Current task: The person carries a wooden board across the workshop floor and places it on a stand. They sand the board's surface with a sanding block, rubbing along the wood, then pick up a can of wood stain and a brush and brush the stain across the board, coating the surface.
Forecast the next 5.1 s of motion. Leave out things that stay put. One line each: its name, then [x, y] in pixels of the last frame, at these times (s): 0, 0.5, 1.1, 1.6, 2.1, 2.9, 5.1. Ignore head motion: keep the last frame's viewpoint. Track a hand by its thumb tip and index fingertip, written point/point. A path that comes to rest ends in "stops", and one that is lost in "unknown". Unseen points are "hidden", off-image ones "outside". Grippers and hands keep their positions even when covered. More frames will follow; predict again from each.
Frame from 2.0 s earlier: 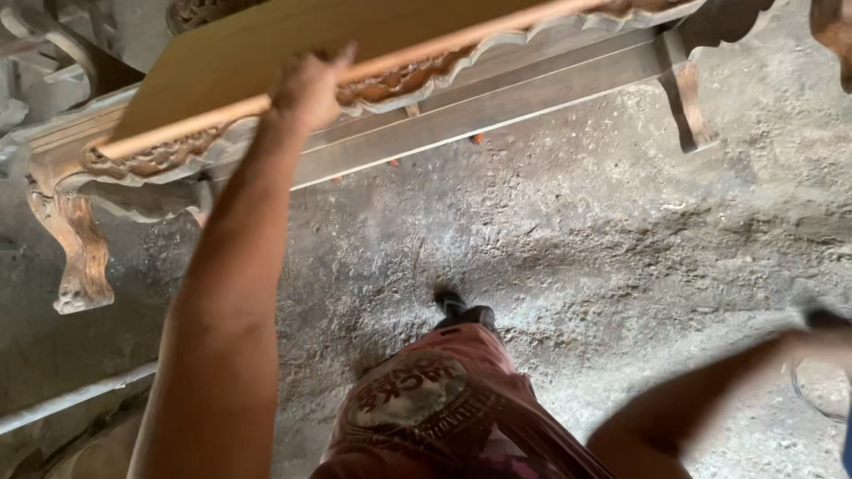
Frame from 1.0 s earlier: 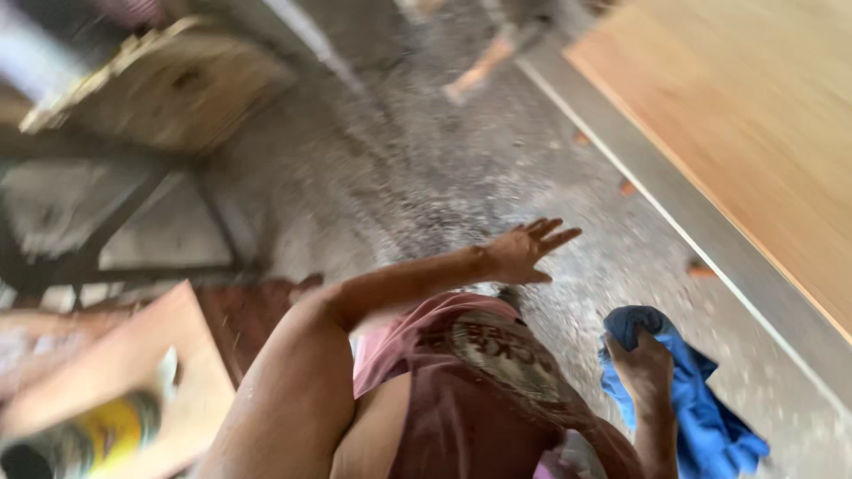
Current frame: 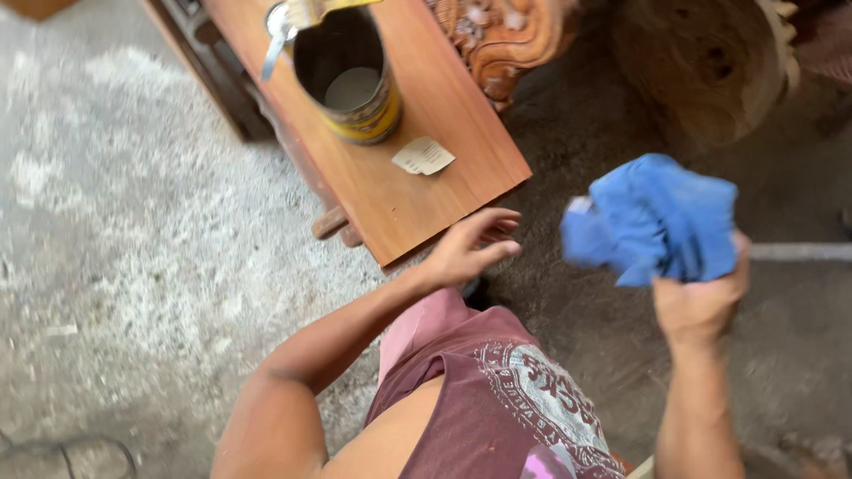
blue cloth: [655, 222] outside outside stops
left hand: [514, 249]/[516, 217] [408, 245]/[404, 234] [414, 170]/[408, 185] [437, 120]/[432, 107] [529, 62]/[529, 50] outside outside
right hand: [649, 242]/[698, 223] outside [558, 161]/[581, 105] [600, 217]/[605, 206] [659, 72]/[667, 65] outside outside

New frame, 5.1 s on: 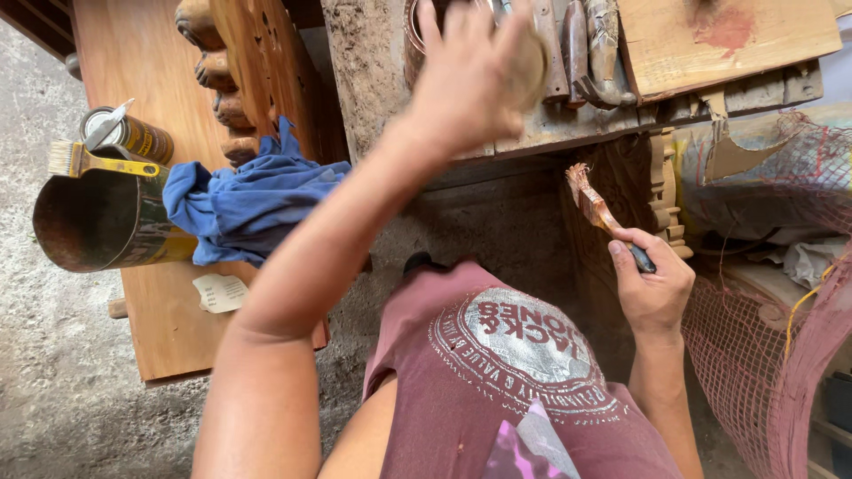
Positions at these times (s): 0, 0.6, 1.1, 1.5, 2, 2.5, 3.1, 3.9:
orange can of wood stain: [426, 40] [426, 40] [444, 31] [433, 32] [492, 196] outside outside outside
stained paintbrush with yellow, dark-tipped handle: [607, 221] [616, 231] [621, 273] [621, 375] outside outside outside outside
round gold can lid: [527, 69] [517, 111] [517, 111] [517, 111] [517, 111] hidden hidden hidden
left hand: [507, 127]/[514, 19] [503, 128]/[455, 81] [487, 58]/[403, 12] [484, 51]/[392, 9] [508, 238]/[477, 164] outside/[572, 450] outside outside
right hand: [614, 242]/[622, 228] [623, 256]/[632, 244] [617, 300]/[630, 285] [619, 389]/[636, 384] outside outside outside outside

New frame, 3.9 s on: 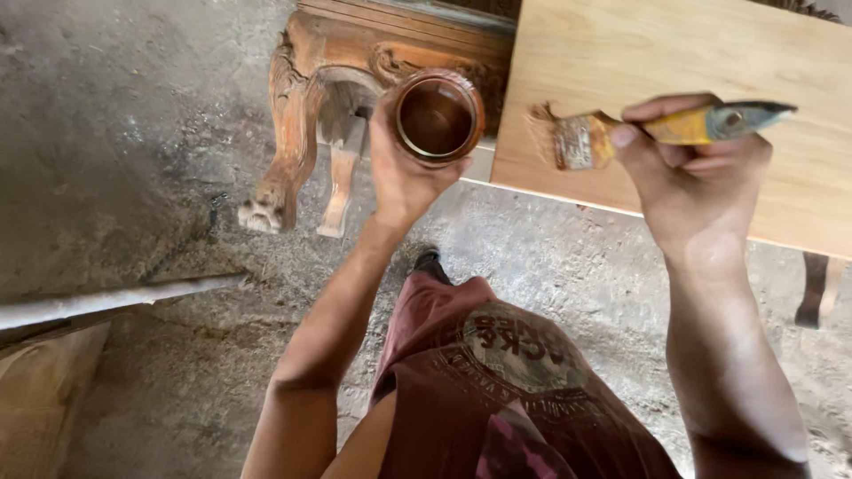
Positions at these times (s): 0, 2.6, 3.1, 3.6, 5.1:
orange can of wood stain: [435, 117] [476, 41] [472, 44] [473, 43] [481, 50]
stained paintbrush with yellow, dark-tipped handle: [652, 130] [567, 135] [556, 111] [569, 6] [565, 189]
left hand: [464, 158]/[395, 94] [501, 116]/[431, 46] [501, 118]/[433, 44] [498, 117]/[434, 42] [492, 122]/[429, 41]
right hand: [622, 135]/[635, 120] [561, 124]/[559, 122] [555, 94]/[556, 90] [565, 42]/[562, 44] [554, 176]/[557, 176]

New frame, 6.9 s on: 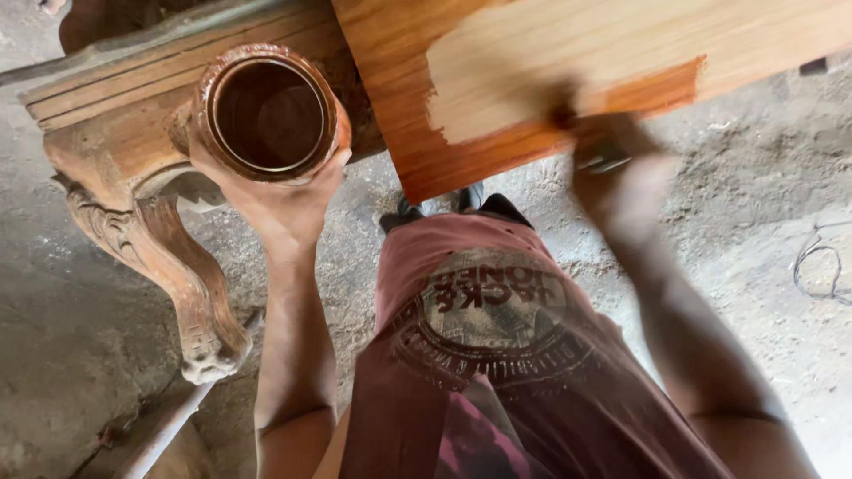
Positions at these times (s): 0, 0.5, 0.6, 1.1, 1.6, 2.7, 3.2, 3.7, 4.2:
orange can of wood stain: [272, 116] [280, 120] [281, 115] [278, 111] [281, 117] [271, 136] stops
stained paintbrush with yellow, dark-tipped handle: [583, 130] [522, 76] [445, 99] [288, 95] [453, 65] [456, 176] [465, 115] [473, 60] outside
left hand: [346, 148]/[204, 122] [352, 150]/[208, 117] [351, 148]/[208, 115] [348, 139]/[202, 106] [357, 147]/[205, 116] [344, 167]/[203, 141] [347, 171]/[198, 142] [349, 171]/[202, 143] [349, 172]/[209, 137]
right hand: [601, 122]/[592, 134] [481, 86]/[489, 81] [398, 112]/[405, 103] [257, 113]/[264, 94] [439, 57]/[443, 51] [511, 177]/[508, 174] [498, 113]/[504, 119] [504, 74]/[509, 70] outside

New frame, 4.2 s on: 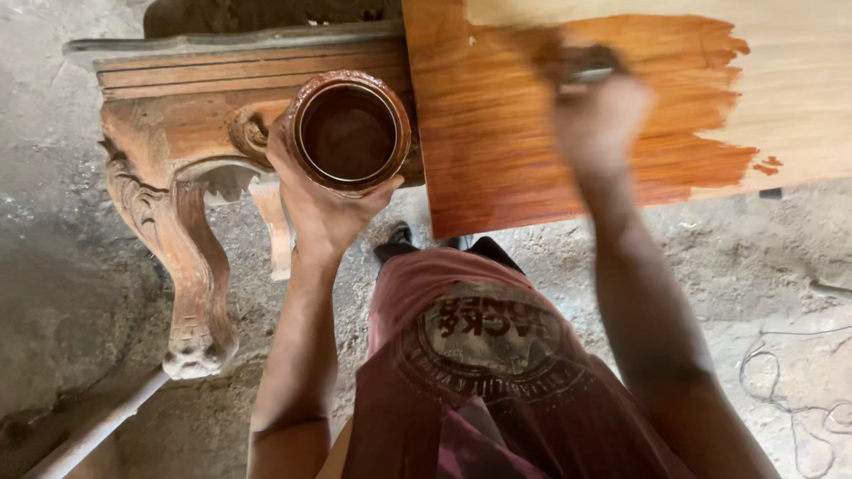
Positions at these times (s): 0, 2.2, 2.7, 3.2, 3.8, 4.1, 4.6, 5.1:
orange can of wood stain: [347, 132] [348, 138] [346, 137] [337, 147] [330, 152] [320, 149] [458, 185] [607, 184]
stained paintbrush with yellow, dark-tipped handle: [566, 63] hidden outside [685, 47] [675, 195] [784, 228] [756, 158] [767, 142]
left hand: [399, 177]/[290, 116] [400, 182]/[282, 118] [399, 188]/[276, 116] [389, 207]/[274, 130] [378, 193]/[262, 134] [368, 184]/[249, 126] [498, 226]/[396, 175] [644, 223]/[570, 170]

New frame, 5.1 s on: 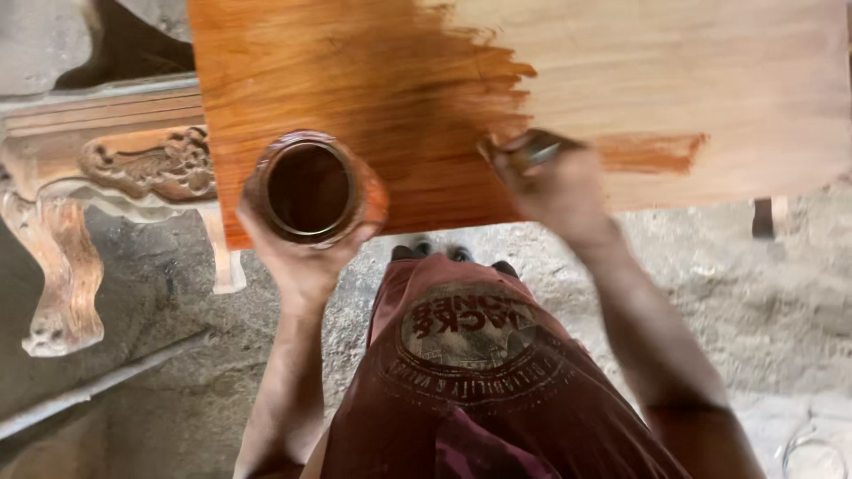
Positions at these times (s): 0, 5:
orange can of wood stain: [314, 190] [395, 142]
stained paintbrush with yellow, dark-tipped handle: [522, 153] outside
left hand: [374, 230]/[266, 177] [441, 185]/[352, 113]
right hand: [499, 149]/[504, 156] outside

